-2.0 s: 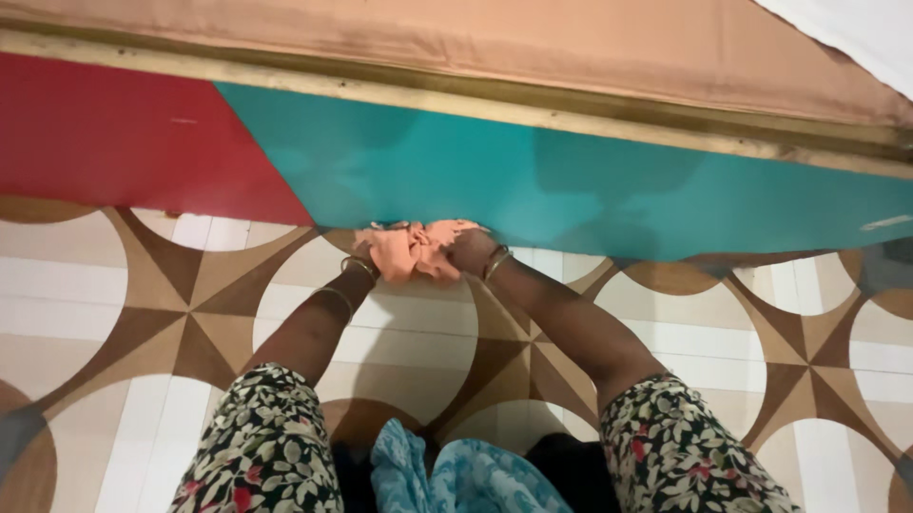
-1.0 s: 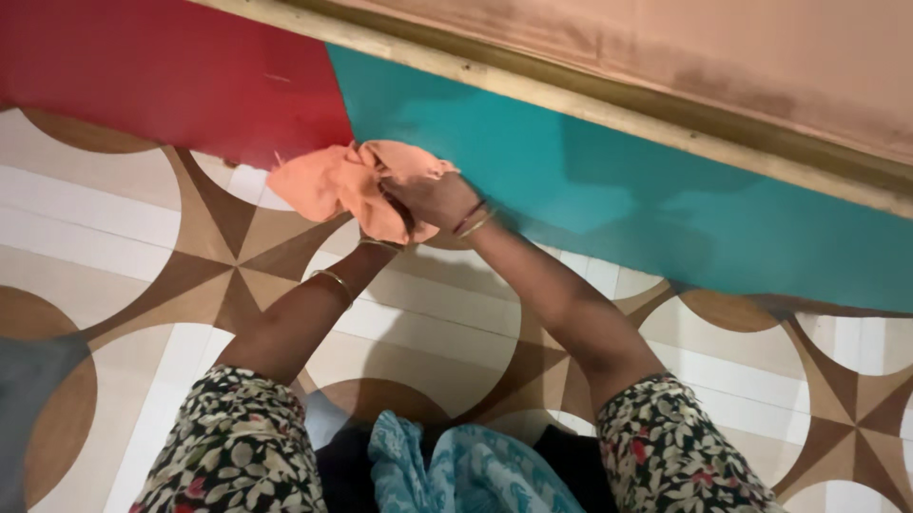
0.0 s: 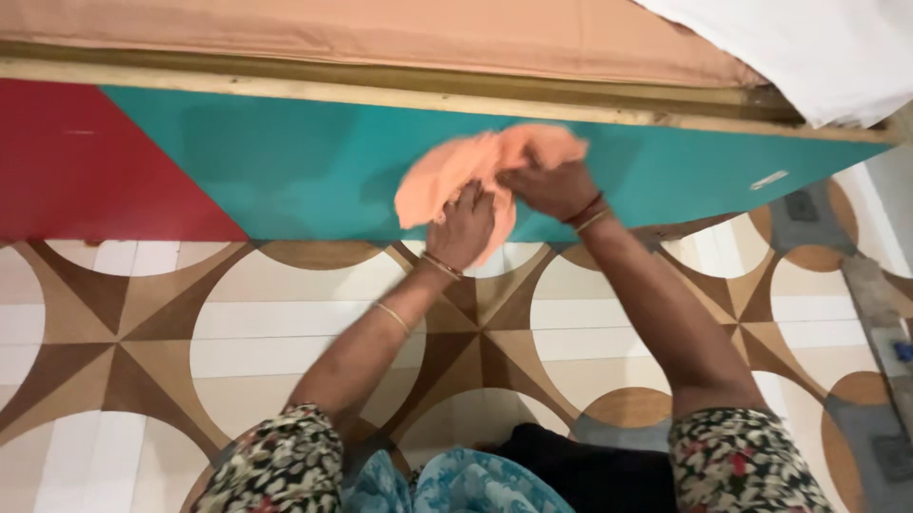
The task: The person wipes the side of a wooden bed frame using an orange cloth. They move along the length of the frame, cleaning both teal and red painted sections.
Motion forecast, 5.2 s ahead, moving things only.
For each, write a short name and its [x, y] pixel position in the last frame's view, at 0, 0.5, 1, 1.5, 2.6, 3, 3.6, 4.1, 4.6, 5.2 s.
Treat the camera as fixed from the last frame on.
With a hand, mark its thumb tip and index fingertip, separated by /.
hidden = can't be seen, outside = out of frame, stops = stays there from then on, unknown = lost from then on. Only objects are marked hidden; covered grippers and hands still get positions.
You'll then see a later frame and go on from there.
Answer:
orange cloth: [474, 164] [477, 241] [350, 262] [391, 168] [525, 247] [423, 264] [213, 194] [175, 140] [99, 140] [154, 219]
left hand: [487, 216]/[484, 201] [474, 251]/[470, 234] [416, 271]/[405, 272] [447, 196]/[440, 180] [527, 248]/[529, 233] [454, 283]/[446, 275] [277, 192]/[256, 171] [255, 161]/[233, 127] [163, 167]/[154, 137] [137, 212]/[134, 181]
right hand: [505, 182]/[503, 160] [517, 234]/[511, 217] [381, 258]/[360, 243] [441, 176]/[430, 159] [553, 246]/[546, 227] [461, 262]/[446, 251] [255, 207]/[225, 192] [218, 142]/[202, 99] [156, 157]/[118, 122] [237, 221]/[211, 200]

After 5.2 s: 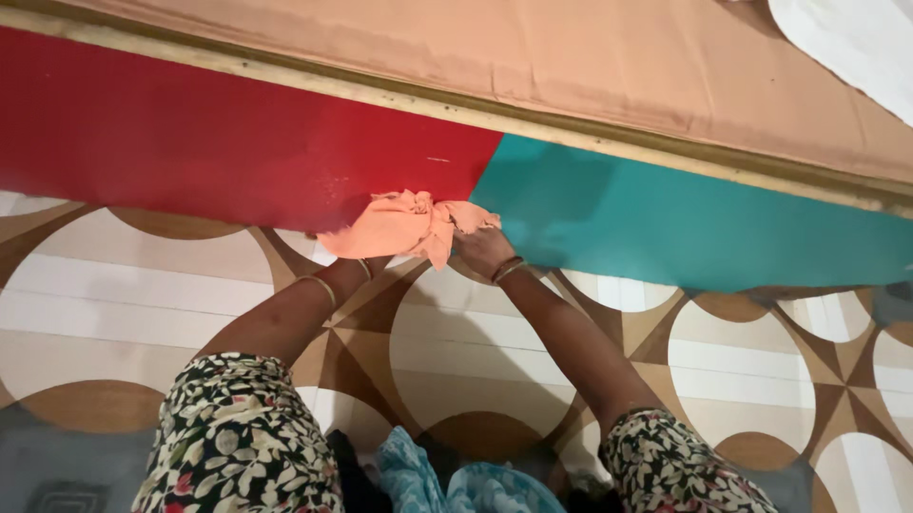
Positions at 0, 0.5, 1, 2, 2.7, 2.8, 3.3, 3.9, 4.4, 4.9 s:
orange cloth: [411, 228] [393, 175] [399, 256] [249, 124] [351, 243] [383, 242] [459, 158] [364, 227] [395, 180] [270, 134]
left hand: [424, 223]/[422, 196] [422, 173]/[420, 136] [393, 260]/[397, 243] [308, 146]/[302, 123] [403, 237]/[398, 231] [431, 239]/[426, 232] [468, 209]/[469, 186] [375, 270]/[377, 247] [386, 235]/[379, 229] [283, 183]/[284, 169]
right hand: [459, 236]/[442, 215] [430, 175]/[438, 147] [452, 265]/[449, 263] [303, 142]/[295, 119] [389, 248]/[376, 239] [419, 251]/[406, 241] [500, 184]/[489, 162] [424, 234]/[416, 222] [407, 213]/[410, 179] [333, 170]/[325, 159]

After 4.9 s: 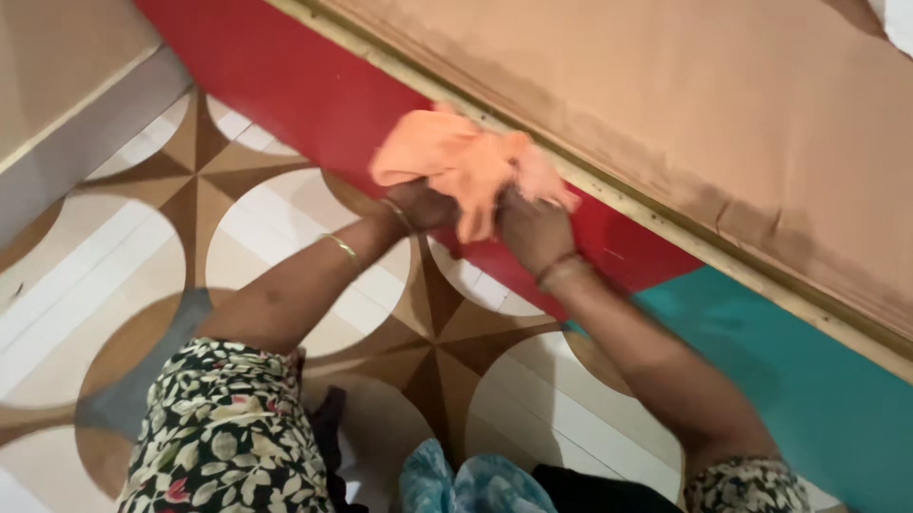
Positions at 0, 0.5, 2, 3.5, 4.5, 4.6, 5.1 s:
orange cloth: [465, 161] [417, 123] [343, 103] [274, 145] [207, 55] [237, 107] [195, 80]
left hand: [455, 203]/[461, 192] [419, 151]/[428, 141] [355, 114]/[367, 101] [321, 175]/[320, 157] [260, 95]/[249, 73] [288, 142]/[281, 120] unknown
right hand: [504, 212]/[502, 201] [441, 163]/[440, 149] [387, 144]/[388, 121] [316, 163]/[309, 146] [239, 84]/[228, 63] [269, 123]/[261, 109] unknown

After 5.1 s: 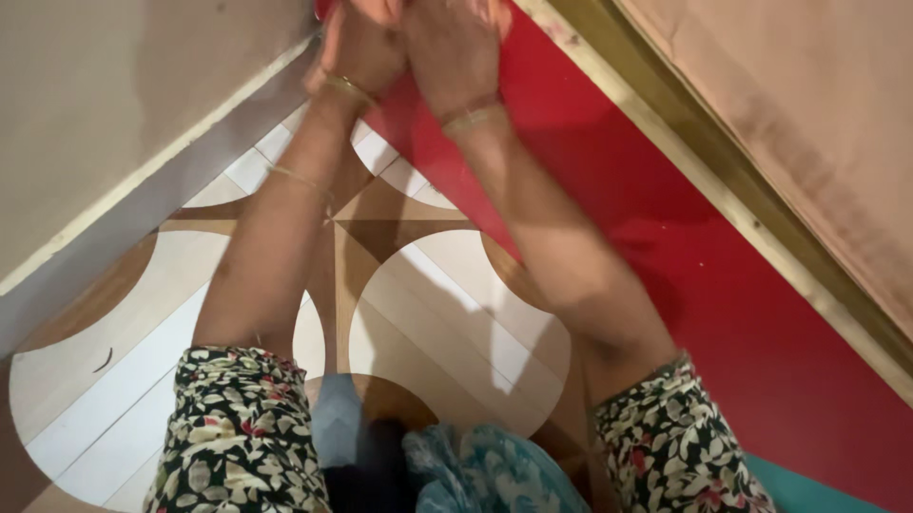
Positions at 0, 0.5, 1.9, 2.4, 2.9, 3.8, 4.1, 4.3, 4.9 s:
orange cloth: [351, 96] [300, 48] [431, 83] [413, 60] [392, 34] [340, 107] [393, 158] [451, 205] [647, 181]

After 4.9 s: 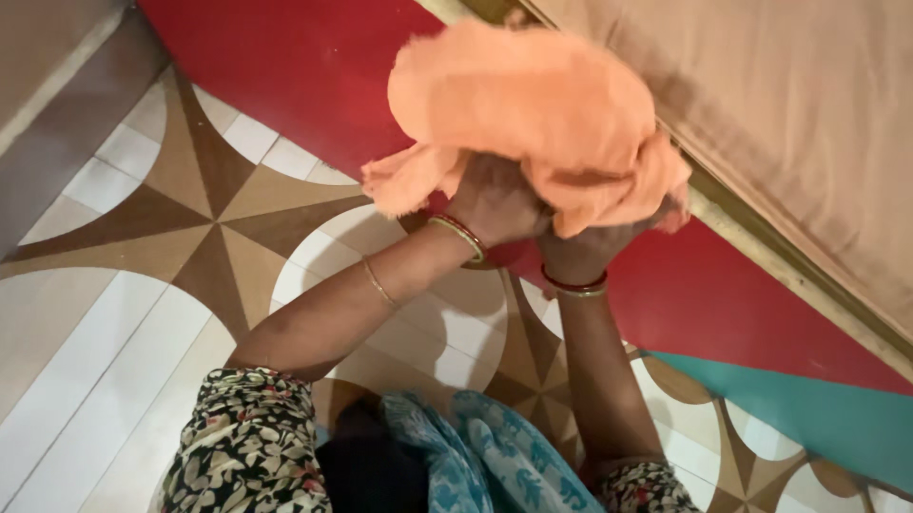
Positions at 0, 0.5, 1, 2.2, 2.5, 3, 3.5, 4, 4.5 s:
orange cloth: [535, 121] [411, 227] [509, 216] [585, 301] [714, 309] [604, 322] [705, 340] [628, 351] [472, 288]
left hand: [557, 191]/[554, 145] [456, 249]/[451, 222] [553, 251]/[555, 215] [632, 347]/[634, 316] [763, 353]/[781, 317] [653, 338]/[657, 311] [758, 379]/[778, 349] [704, 380]/[716, 353] [533, 295]/[530, 269]
right hand: [551, 195]/[572, 169] [450, 250]/[449, 230] [549, 264]/[547, 245] [610, 322]/[609, 310] [753, 332]/[764, 313] [640, 351]/[636, 340] [733, 357]/[734, 344] [648, 359]/[642, 345] [487, 286]/[483, 258]

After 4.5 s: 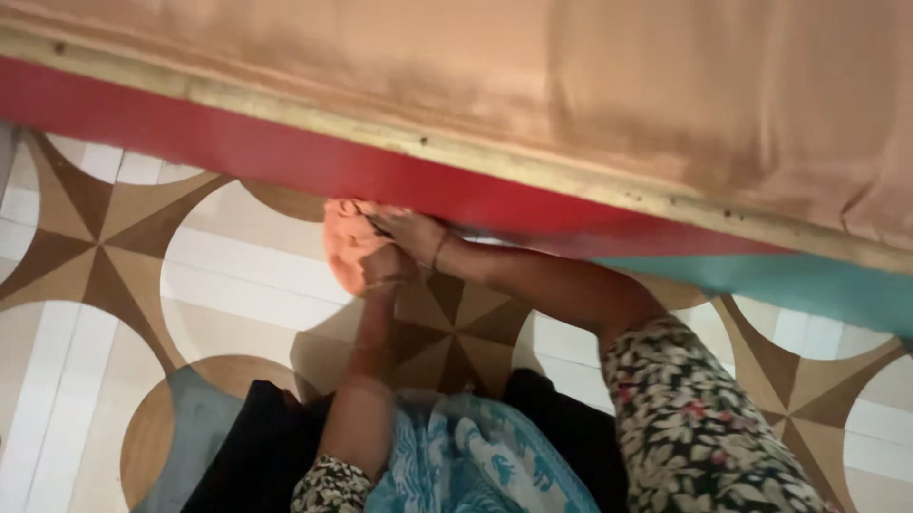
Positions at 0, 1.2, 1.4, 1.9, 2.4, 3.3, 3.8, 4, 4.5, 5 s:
orange cloth: [351, 239] [557, 266] [531, 261] [625, 260] [715, 255] [761, 259] [581, 272] [579, 278] [681, 304] [865, 291]
left hand: [416, 230]/[402, 203] [550, 263]/[547, 225] [546, 269]/[548, 237] [675, 295]/[692, 251] [739, 316]/[774, 275] [792, 289]/[804, 259] [648, 293]/[647, 270] [640, 298]/[638, 277] [697, 337]/[700, 314] [879, 310]/[898, 284]
right hand: [391, 231]/[364, 205] [619, 253]/[611, 237] [600, 271]/[589, 260] [684, 273]/[687, 247] [743, 269]/[787, 229] [761, 273]/[787, 233] [624, 278]/[613, 256] [625, 282]/[612, 265] [744, 317]/[738, 309] [906, 295]/outside

